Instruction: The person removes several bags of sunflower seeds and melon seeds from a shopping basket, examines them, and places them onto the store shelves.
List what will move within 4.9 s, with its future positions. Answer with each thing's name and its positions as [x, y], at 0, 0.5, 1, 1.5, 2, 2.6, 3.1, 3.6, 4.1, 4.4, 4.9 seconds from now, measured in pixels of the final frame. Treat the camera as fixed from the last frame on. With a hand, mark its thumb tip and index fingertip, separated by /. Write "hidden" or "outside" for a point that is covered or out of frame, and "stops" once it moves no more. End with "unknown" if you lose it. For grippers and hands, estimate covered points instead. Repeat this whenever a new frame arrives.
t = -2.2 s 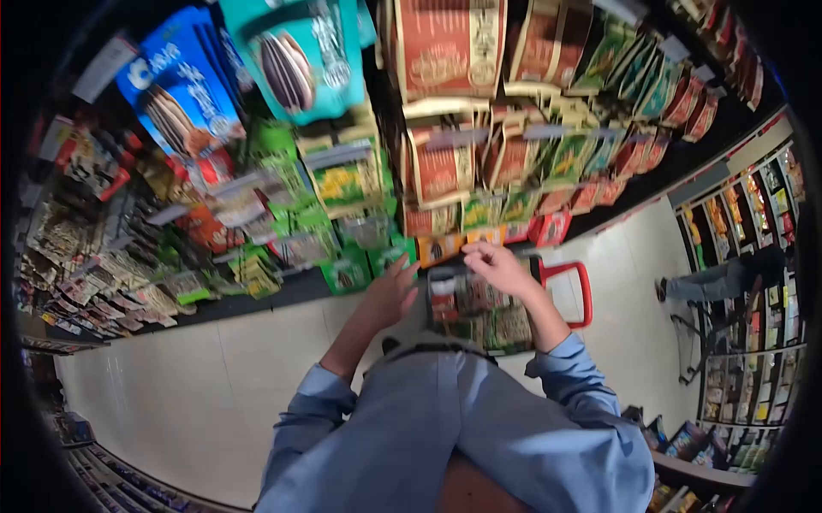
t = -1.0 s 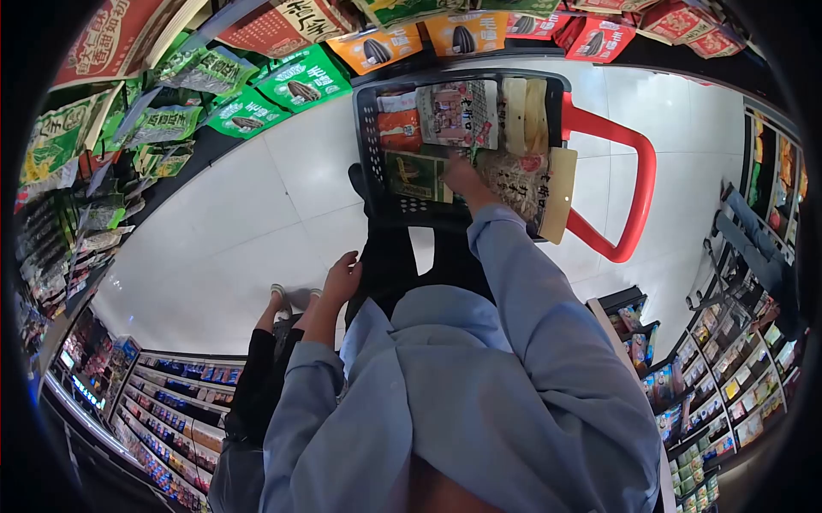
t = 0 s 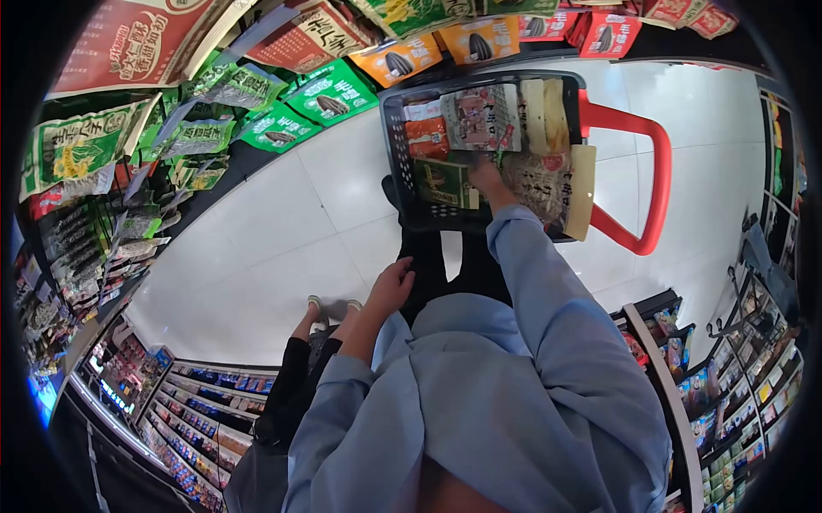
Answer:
green sunflower seed bag: [447, 183] [414, 196] [467, 314] [661, 347] [630, 365] [339, 418] outside [327, 472] [608, 452] [610, 343] [563, 408]
left hand: [411, 272]/[409, 257] [401, 258]/[383, 221] [433, 333]/[426, 295] [624, 455]/[662, 387] [564, 493]/[607, 431] [299, 490]/[299, 461] outside [312, 510]/[319, 474] outside [606, 433]/[613, 366] outside/[553, 419]
right hand: [467, 167]/[473, 164] [430, 233]/[432, 221] [627, 361]/[606, 277] [707, 401]/[717, 345] [673, 422]/[710, 367] [465, 493]/[551, 432] outside outside [670, 501]/[674, 465] [691, 365]/[672, 326] [658, 466]/[638, 433]

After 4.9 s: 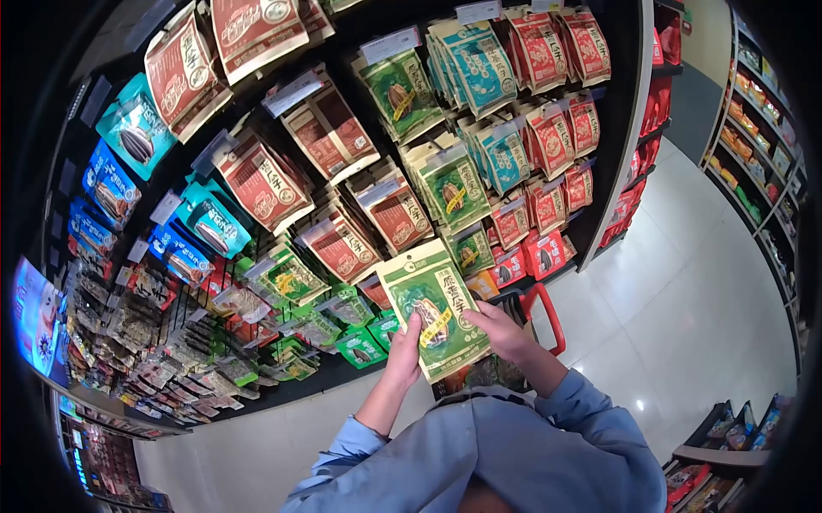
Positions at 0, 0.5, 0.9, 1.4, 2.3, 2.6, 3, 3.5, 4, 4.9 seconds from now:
green sunflower seed bag: [433, 310] [406, 346] [414, 335] [450, 255] [438, 102] [434, 91] [431, 91] [437, 93] [428, 101] hidden
left hand: [413, 313]/[429, 309] [383, 347]/[402, 343] [388, 336]/[411, 333] [412, 250]/[436, 250] [421, 92]/[405, 62] [417, 85]/[401, 55] [417, 78]/[399, 55] [418, 73]/[398, 51] [414, 81]/[397, 57] [444, 384]/[437, 382]
right hand: [466, 313]/[453, 309] [433, 348]/[427, 352] [435, 322]/[427, 324] [475, 230]/[459, 239] [441, 84]/[429, 87] [438, 79]/[427, 76] [435, 71]/[422, 73] [435, 71]/[426, 73] [427, 80]/[421, 83] [498, 345]/[501, 346]

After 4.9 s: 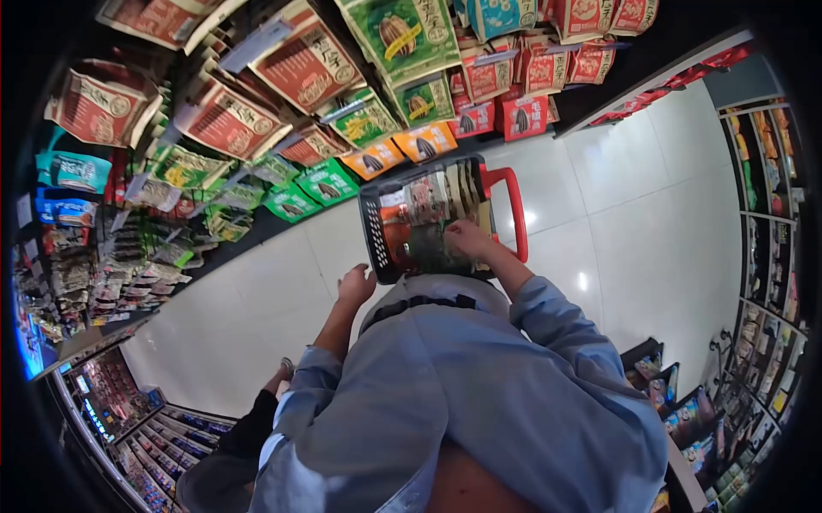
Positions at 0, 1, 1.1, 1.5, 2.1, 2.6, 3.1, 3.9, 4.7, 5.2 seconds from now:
clear and beige melon seed bag: [478, 250] [458, 248] [450, 241] [444, 189] [417, 225] [402, 248] [391, 253] stops
left hand: [374, 274]/[367, 266] [354, 294]/[352, 284] [361, 280]/[360, 269] [358, 238]/[385, 220] [364, 285]/[364, 282] [373, 307]/[371, 302] [371, 313]/[365, 305] [395, 300]/[389, 290] [391, 292]/[388, 283] [383, 322]/[379, 316]
right hand: [443, 235]/[447, 233] [450, 254]/[456, 250] [440, 263]/[442, 257] [459, 266]/[438, 249] [413, 251]/[408, 252] [398, 259]/[398, 254] [461, 244]/[468, 236] [499, 197]/[502, 200] [497, 194]/[509, 185] [513, 194]/[543, 168]

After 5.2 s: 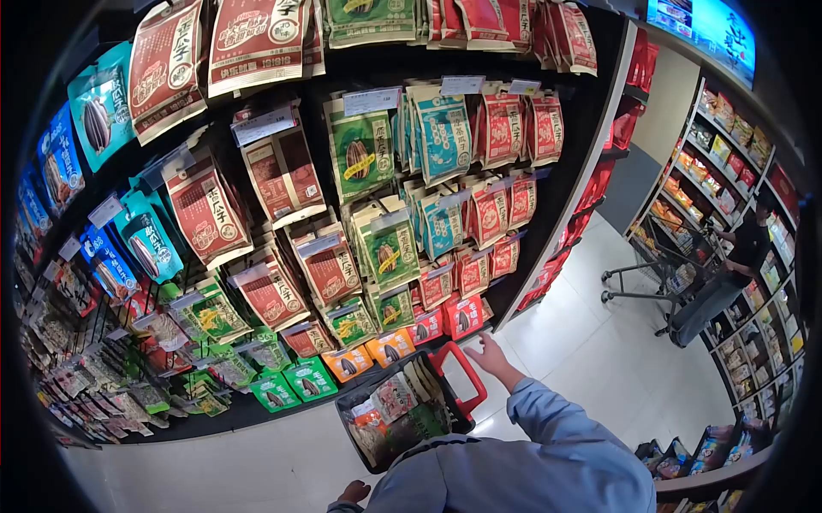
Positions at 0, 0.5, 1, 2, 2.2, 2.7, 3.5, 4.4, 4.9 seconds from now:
teal sunflower seed bag: [443, 135] [437, 139] [414, 138] [427, 286] [437, 292] [446, 281] [456, 306] [438, 417] [424, 428]
left hand: [372, 487]/[367, 486] [392, 450]/[385, 452] [408, 452]/[398, 454] [439, 343]/[443, 324] [462, 324]/[454, 308] [468, 314]/[458, 299] [472, 345]/[465, 329] [445, 429]/[435, 412] [400, 496]/[391, 495]
right hand: [464, 350]/[480, 331] [474, 164]/[485, 157] [453, 159]/[448, 162] [483, 308]/[472, 289] [496, 309]/[490, 289] [492, 325]/[496, 276] [496, 301]/[483, 292] [440, 410]/[430, 410] [433, 416]/[435, 416]

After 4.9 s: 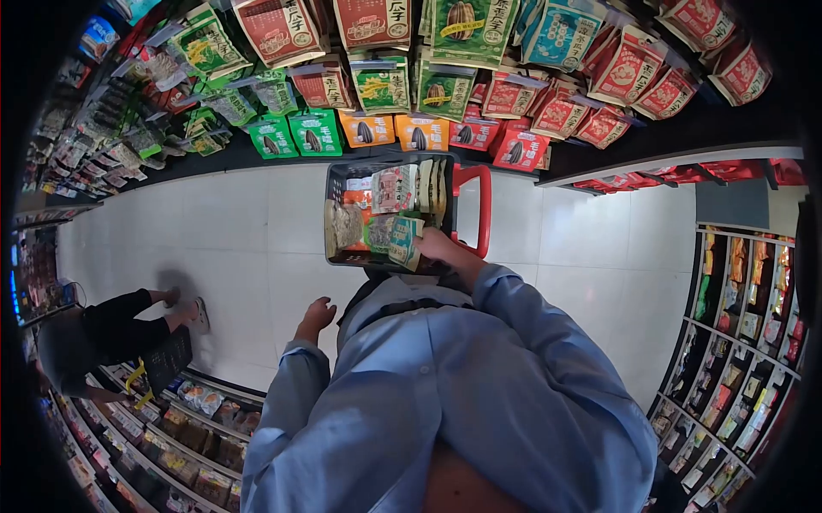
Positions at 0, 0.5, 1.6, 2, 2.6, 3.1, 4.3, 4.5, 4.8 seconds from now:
teal sunflower seed bag: [405, 241] [375, 238] stops
red sunflower seed bag: [628, 68] [628, 68] [628, 68] [628, 68] [638, 82] [660, 130] [551, 147] [554, 150] [536, 143]
left hand: [335, 306]/[328, 299] [359, 294]/[356, 285] [557, 158]/[558, 143] [623, 97]/[599, 66] [644, 92]/[637, 86] [673, 139]/[664, 122] [553, 244]/[573, 180] [530, 205]/[523, 152] [542, 196]/[536, 160]
right hand: [414, 240]/[417, 241] [431, 233]/[426, 233] [544, 303]/[542, 313] [564, 275]/[560, 282] [547, 331]/[543, 339] [564, 279]/[561, 290] [568, 185]/[551, 153] [597, 183]/[577, 153] [585, 174]/[591, 140]

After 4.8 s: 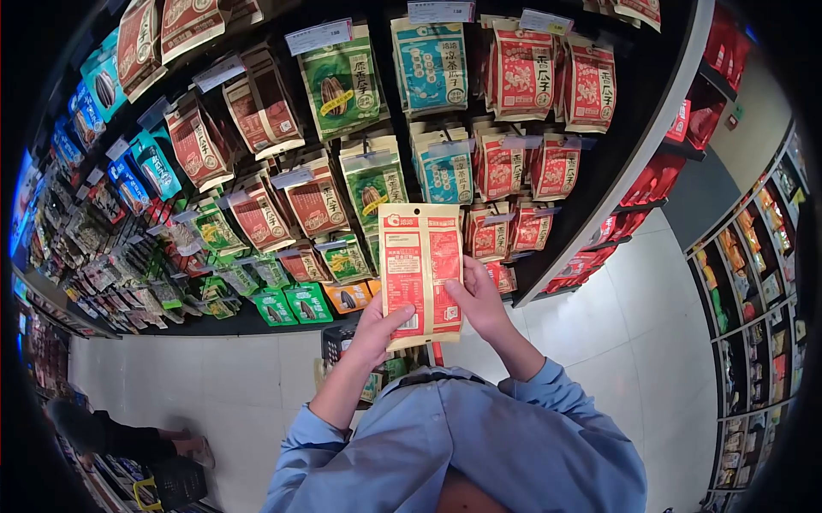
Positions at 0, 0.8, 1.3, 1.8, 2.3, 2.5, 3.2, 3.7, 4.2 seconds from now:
teal sunflower seed bag: [368, 385] [368, 385] [368, 385] [368, 385] [368, 385] [368, 385] [368, 385] [368, 381] [350, 371]
red sunflower seed bag: [421, 274] [417, 323] [489, 256] [514, 182] [504, 176] [506, 174] stops
left hand: [411, 307]/[409, 286] [402, 338]/[387, 301] [485, 281]/[469, 243] [529, 185]/[527, 151] [522, 176]/[519, 148] [510, 203]/[511, 175] [373, 405]/[363, 398] [386, 396]/[379, 386] [351, 377]/[350, 376]
right hand: [448, 281]/[453, 256] [436, 307]/[430, 300] [510, 221]/[503, 219] [530, 151]/[522, 150] [524, 151]/[523, 144] [535, 186]/[533, 177] [411, 350]/[414, 350] stops

